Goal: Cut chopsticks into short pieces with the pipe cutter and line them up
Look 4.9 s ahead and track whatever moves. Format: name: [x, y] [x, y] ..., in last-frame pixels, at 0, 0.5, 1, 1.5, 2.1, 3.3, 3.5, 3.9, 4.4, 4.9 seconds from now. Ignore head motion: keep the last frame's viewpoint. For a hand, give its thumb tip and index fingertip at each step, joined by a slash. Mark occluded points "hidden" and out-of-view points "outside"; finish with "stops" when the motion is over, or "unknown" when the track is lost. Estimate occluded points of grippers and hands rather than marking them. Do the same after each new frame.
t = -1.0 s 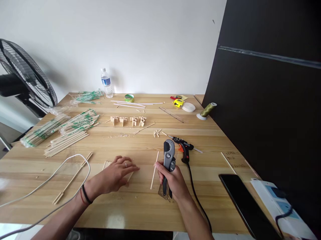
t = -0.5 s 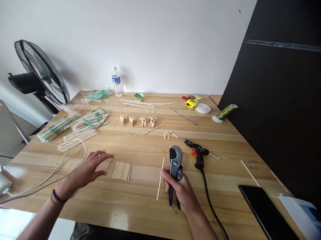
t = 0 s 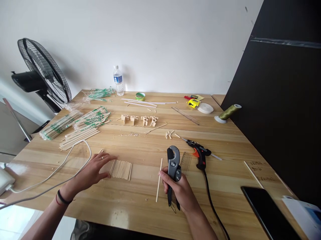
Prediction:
grey and black pipe cutter: [174, 168] [174, 168] [173, 170] [172, 168] [172, 167] [163, 170] [163, 169] [160, 166] [160, 175] [156, 189]
wooden measuring stick with thick ends: [96, 158] [96, 158] [96, 158] [96, 158] [94, 162] [132, 212] [132, 211] [133, 208] [138, 198] [138, 201]
wooden chopstick: [159, 179] [160, 179] [160, 182] [158, 180] [158, 177] [149, 180] [149, 178] [149, 175] [155, 172] [157, 180]
left hand: [109, 172]/[117, 158] [108, 171]/[117, 157] [109, 172]/[119, 157] [109, 172]/[119, 160] [98, 160]/[97, 162] [145, 197]/[151, 197] [146, 197]/[152, 196] [146, 184]/[146, 195] [146, 188]/[148, 199] [144, 198]/[147, 207]
right hand: [160, 170]/[160, 175] [159, 170]/[160, 175] [159, 171]/[160, 177] [158, 171]/[159, 176] [159, 169]/[160, 175] [150, 173]/[150, 176] [150, 172]/[150, 173] [150, 169]/[148, 172] [165, 178]/[160, 175] [170, 182]/[155, 175]

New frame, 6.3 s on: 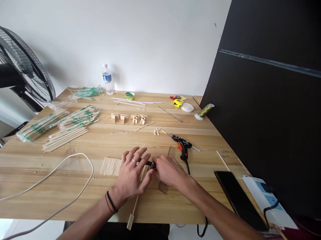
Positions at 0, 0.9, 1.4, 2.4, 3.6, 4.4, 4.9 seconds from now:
grey and black pipe cutter: [150, 165] [150, 159] [166, 154] [167, 164] [166, 165] [168, 164] [156, 158]
wooden measuring stick with thick ends: [137, 197] [137, 197] [137, 197] [137, 197] [137, 197] [138, 191] [127, 189]
wooden chopstick: [142, 156] [150, 160] [156, 162] [154, 175] [153, 176] [154, 174] [142, 173]
left hand: [150, 170]/[151, 156] [137, 154]/[139, 147] [141, 183]/[157, 173] [123, 174]/[132, 160] [121, 173]/[128, 165] [142, 180]/[143, 180] [137, 174]/[137, 183]
right hand: [153, 167]/[155, 166] [157, 163]/[159, 162] [152, 156]/[153, 162] [154, 165]/[156, 170] [153, 167]/[155, 171] [155, 165]/[155, 171] [143, 163]/[144, 168]

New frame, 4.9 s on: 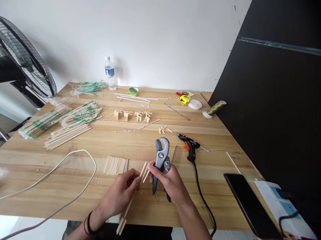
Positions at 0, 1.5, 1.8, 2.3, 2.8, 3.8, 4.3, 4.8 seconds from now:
grey and black pipe cutter: [162, 159] [145, 154] [133, 155] [135, 156] [153, 145] [154, 135] [152, 136] [147, 138]
wooden measuring stick with thick ends: [133, 196] [90, 178] [59, 156] [42, 157] [70, 154] [117, 156] [116, 158] [112, 153]
wooden chopstick: [147, 175] [133, 169] [130, 170] stops
long wooden chopstick: hidden hidden hidden hidden [98, 134] [142, 140] [141, 140] [139, 133]
left hand: [142, 176]/[141, 185] [105, 166]/[106, 165] [74, 148]/[73, 146] [64, 144]/[64, 146] [86, 145]/[83, 151] [128, 154]/[128, 164] [128, 155]/[128, 163] [123, 148]/[122, 158]
right hand: [148, 164]/[149, 169] [132, 160]/[136, 161] [130, 164]/[130, 163] [129, 162]/[129, 163] [138, 147]/[140, 152] [140, 136]/[143, 141] [139, 137]/[141, 142] [139, 140]/[138, 143]

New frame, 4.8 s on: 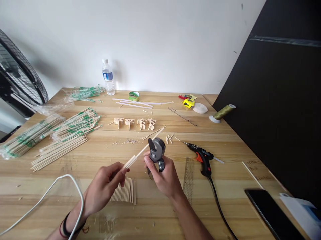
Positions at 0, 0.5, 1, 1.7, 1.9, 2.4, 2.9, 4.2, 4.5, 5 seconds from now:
grey and black pipe cutter: [157, 155] [144, 168] [140, 165] [140, 157] [138, 158] [127, 171] [123, 169] [163, 156] [164, 158] [161, 160]
wooden measuring stick with thick ends: [114, 179] [113, 181] [112, 180] [98, 164] [95, 163] stops
long wooden chopstick: [145, 147] [156, 151] [155, 151] [139, 147] [136, 148] [122, 147] [117, 149] [150, 163] [152, 165] [150, 170]
short chopstick piece: hidden hidden hidden hidden hidden hidden hidden [106, 177] [106, 177] [102, 188]
left hand: [128, 168]/[127, 180] [126, 174]/[123, 188] [126, 174]/[123, 184] [111, 153]/[111, 153] [111, 154]/[114, 147] [124, 175]/[130, 162] [118, 173]/[123, 164] [103, 180]/[104, 180] [100, 181]/[98, 187] [102, 203]/[106, 184]
right hand: [147, 157]/[145, 161] [149, 166]/[142, 156] [148, 167]/[141, 162] [146, 163]/[144, 161] [143, 163]/[142, 162] [132, 171]/[134, 170] [126, 171]/[130, 169] [145, 158]/[147, 166] [147, 162]/[149, 168] [145, 165]/[147, 172]

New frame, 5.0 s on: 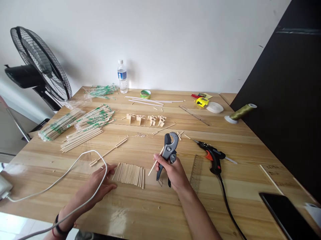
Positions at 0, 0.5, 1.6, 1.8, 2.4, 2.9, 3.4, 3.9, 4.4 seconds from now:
grey and black pipe cutter: [169, 151] [168, 152] [169, 151] [169, 151] [168, 152] [172, 143] [166, 141] [164, 144] [159, 148]
wooden measuring stick with thick ends: [109, 151] [109, 151] [109, 151] [109, 151] [109, 151] [123, 153] [130, 164] [129, 166] [127, 164]
long wooden chopstick: [158, 159] [157, 159] [158, 159] [158, 159] [158, 162] [155, 150] [150, 148] [150, 150] [147, 149]
left hand: [115, 182]/[118, 168] [111, 176]/[126, 163] [115, 178]/[128, 163] [115, 177]/[128, 164] [117, 154]/[118, 146] [130, 150]/[129, 149] [139, 159]/[139, 159] [139, 159]/[140, 161] [139, 156]/[136, 163]
right hand: [154, 154]/[155, 161] [154, 154]/[156, 161] [154, 154]/[155, 161] [155, 154]/[155, 161] [155, 154]/[156, 161] [154, 148]/[154, 150] [149, 143]/[151, 146] [147, 148]/[151, 146] [144, 149]/[144, 151]

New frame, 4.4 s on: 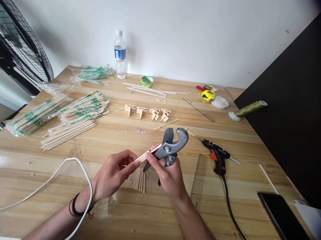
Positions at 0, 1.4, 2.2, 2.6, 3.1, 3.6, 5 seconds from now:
grey and black pipe cutter: [167, 151] [146, 150] [139, 153] [132, 152] [131, 150] [139, 142] [166, 164]
wooden measuring stick with thick ends: [126, 169] [118, 164] [100, 151] stops
long wooden chopstick: [152, 152] [147, 143] [131, 142] [124, 136] [124, 135] hidden [159, 184]
short chopstick piece: hidden hidden hidden hidden hidden [111, 166] [112, 174]
left hand: [142, 161]/[137, 168] [133, 159]/[129, 164] [138, 161]/[141, 145] [132, 157]/[135, 146] [128, 157]/[132, 148] [118, 162]/[124, 158] [107, 179]/[118, 163]
right hand: [149, 153]/[148, 154] [152, 154]/[150, 153] [144, 155]/[144, 154] [139, 155]/[139, 153] [137, 153]/[139, 152] [132, 150]/[134, 150] [157, 173]/[163, 184]

